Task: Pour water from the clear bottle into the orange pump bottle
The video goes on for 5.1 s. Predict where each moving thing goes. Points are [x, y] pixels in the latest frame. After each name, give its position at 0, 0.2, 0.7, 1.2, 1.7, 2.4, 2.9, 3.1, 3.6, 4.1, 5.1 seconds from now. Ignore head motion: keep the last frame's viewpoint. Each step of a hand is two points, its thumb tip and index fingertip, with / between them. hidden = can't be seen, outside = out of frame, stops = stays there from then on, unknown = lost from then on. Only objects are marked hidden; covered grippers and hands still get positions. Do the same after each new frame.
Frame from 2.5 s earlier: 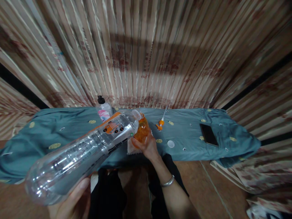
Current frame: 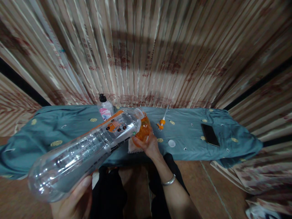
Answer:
left hand: [96, 168]/[66, 155] [96, 169]/[70, 156] [95, 168]/[67, 155] [95, 169]/[70, 158] [93, 170]/[72, 161] [94, 169]/[71, 161] [93, 170]/[71, 159] [95, 170]/[73, 160] [95, 169]/[74, 160] [94, 169]/[69, 156] [94, 169]/[72, 159]

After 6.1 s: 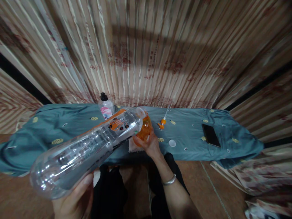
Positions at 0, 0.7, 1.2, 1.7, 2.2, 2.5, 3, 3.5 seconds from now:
large clear plastic bottle: [88, 150] [88, 150] [88, 150] [89, 150] [96, 145] [97, 142] [98, 138] [99, 137]
left hand: [94, 168]/[74, 157] [95, 167]/[72, 157] [95, 167]/[75, 156] [95, 166]/[70, 153] [96, 165]/[78, 150] [92, 162]/[80, 145] [90, 156]/[82, 140] [92, 156]/[85, 139]

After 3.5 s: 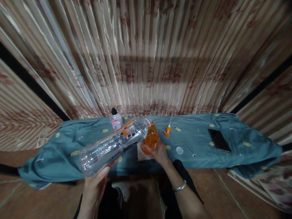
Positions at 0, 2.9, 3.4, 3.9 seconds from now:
large clear plastic bottle: [114, 146] hidden hidden [104, 154]

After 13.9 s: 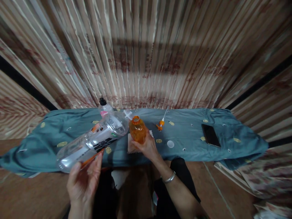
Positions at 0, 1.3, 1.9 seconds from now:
large clear plastic bottle: [93, 142] [91, 145] [89, 148]
left hand: [90, 161]/[88, 148] [77, 166]/[79, 148] [85, 165]/[77, 151]

